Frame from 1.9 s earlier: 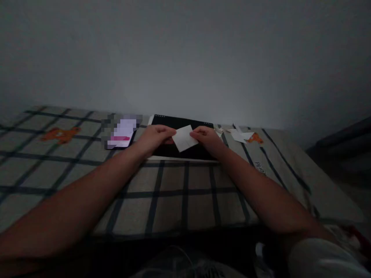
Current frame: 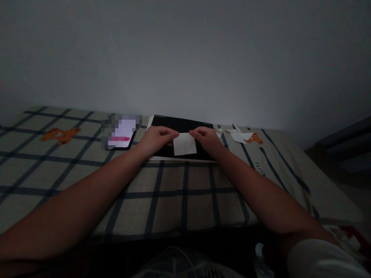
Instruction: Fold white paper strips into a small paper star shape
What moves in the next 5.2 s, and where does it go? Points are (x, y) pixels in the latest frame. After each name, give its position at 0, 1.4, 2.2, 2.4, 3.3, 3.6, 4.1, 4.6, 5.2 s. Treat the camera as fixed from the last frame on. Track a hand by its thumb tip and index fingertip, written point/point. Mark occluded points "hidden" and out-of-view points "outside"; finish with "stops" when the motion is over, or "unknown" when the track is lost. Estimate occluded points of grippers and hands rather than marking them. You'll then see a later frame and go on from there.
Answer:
white paper sheet: (185, 144) (180, 139) (177, 137) (177, 138) (186, 133) (189, 139) (181, 131) (184, 142) (178, 148)
left hand: (180, 134)/(179, 136) (175, 133)/(175, 134) (171, 131)/(172, 133) (172, 131)/(172, 133) (177, 132)/(179, 131) (180, 138)/(179, 138) (174, 128)/(173, 126) (172, 126)/(176, 128) (179, 138)/(178, 139)
right hand: (189, 132)/(190, 137) (189, 137)/(188, 135) (188, 142)/(186, 139) (186, 146)/(183, 141) (195, 131)/(194, 133) (199, 125)/(198, 128) (189, 133)/(189, 135) (192, 134)/(190, 133) (187, 139)/(186, 139)

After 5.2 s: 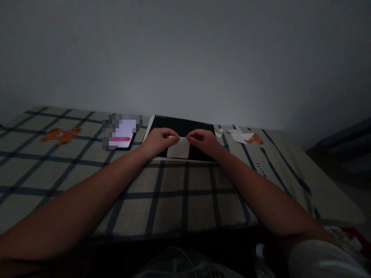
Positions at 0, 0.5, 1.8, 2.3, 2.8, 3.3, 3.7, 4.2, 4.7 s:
white paper sheet: (179, 148) (181, 153) (178, 148) (192, 143) (193, 150) (192, 155) (194, 152) (195, 156) (195, 151)
left hand: (179, 138)/(178, 139) (183, 141)/(183, 143) (180, 139)/(179, 140) (190, 133)/(188, 132) (191, 140)/(189, 139) (191, 144)/(190, 143) (189, 142)/(189, 142) (192, 145)/(190, 144) (192, 141)/(189, 141)
right hand: (187, 139)/(186, 139) (185, 143)/(185, 143) (185, 140)/(183, 141) (201, 136)/(199, 138) (196, 140)/(194, 141) (194, 145)/(193, 144) (197, 143)/(196, 143) (196, 145)/(194, 144) (198, 142)/(198, 142)

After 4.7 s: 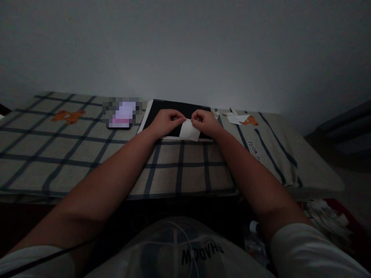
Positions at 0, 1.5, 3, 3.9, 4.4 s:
white paper sheet: (190, 130) (188, 129) (185, 127) (184, 125) (185, 113)
left hand: (186, 120)/(184, 121) (181, 119)/(181, 121) (180, 119)/(181, 120) (181, 116)/(179, 119) (176, 105)/(173, 110)
right hand: (192, 122)/(192, 122) (189, 121)/(191, 123) (190, 119)/(187, 116) (190, 121)/(186, 112) (194, 115)/(192, 114)

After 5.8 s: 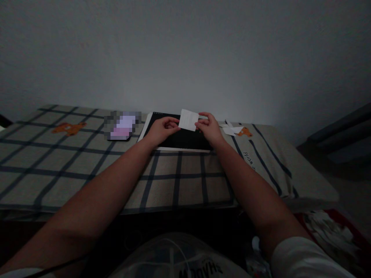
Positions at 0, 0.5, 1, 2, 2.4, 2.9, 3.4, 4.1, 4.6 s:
white paper sheet: (188, 120) (189, 121) (187, 122) (185, 124) (185, 129) (183, 124) (182, 124) (183, 123) (186, 123)
left hand: (181, 130)/(179, 123) (180, 131)/(180, 122) (179, 130)/(179, 123) (179, 124)/(179, 124) (184, 128)/(181, 131) (176, 123)/(174, 119) (178, 127)/(172, 122) (170, 123)/(171, 119) (173, 123)/(173, 123)
right hand: (195, 124)/(198, 115) (195, 122)/(198, 123) (194, 124)/(196, 124) (190, 124)/(193, 117) (187, 127)/(190, 116) (195, 125)/(191, 123) (191, 125)/(188, 122) (195, 124)/(192, 121) (201, 124)/(200, 123)

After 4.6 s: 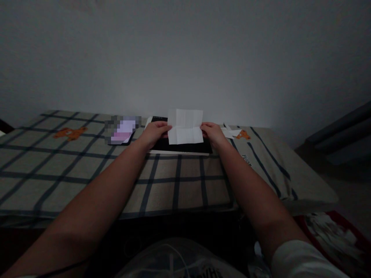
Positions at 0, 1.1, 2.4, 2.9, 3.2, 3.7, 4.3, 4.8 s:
white paper sheet: (185, 127) (183, 147) (181, 138) (186, 133) (187, 132) (184, 126) (187, 124) (189, 122)
left hand: (172, 127)/(172, 127) (181, 139)/(181, 143) (180, 127)/(176, 132) (182, 132)/(179, 136) (182, 132)/(181, 135) (180, 130)/(176, 132) (182, 134)/(179, 136) (181, 136)/(179, 136)
right hand: (200, 128)/(199, 126) (192, 132)/(190, 130) (188, 130)/(188, 133) (192, 126)/(193, 128) (193, 125)/(193, 128) (189, 128)/(189, 130) (192, 125)/(193, 128) (194, 124)/(195, 127)

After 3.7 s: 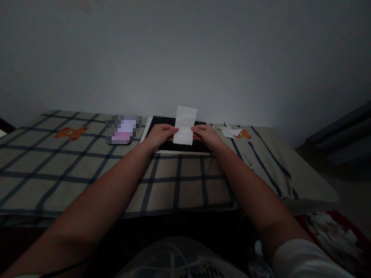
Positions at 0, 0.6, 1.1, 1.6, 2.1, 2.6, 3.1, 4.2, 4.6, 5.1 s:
white paper sheet: (185, 126) (187, 123) (190, 121) (187, 122) (185, 129) (183, 123) (184, 121) (184, 126) (184, 133) (184, 137)
left hand: (180, 129)/(177, 132) (182, 133)/(179, 136) (181, 135)/(179, 136) (179, 125)/(177, 121) (187, 135)/(187, 127) (173, 123)/(172, 125) (171, 123)/(169, 124) (169, 127)/(169, 124) (166, 121)/(173, 126) (179, 138)/(181, 137)
right hand: (190, 128)/(190, 130) (192, 125)/(193, 128) (194, 123)/(195, 127) (193, 124)/(194, 128) (187, 131)/(188, 129) (197, 125)/(198, 128) (198, 126)/(198, 127) (199, 128)/(198, 125) (198, 127)/(197, 127) (196, 123)/(193, 122)

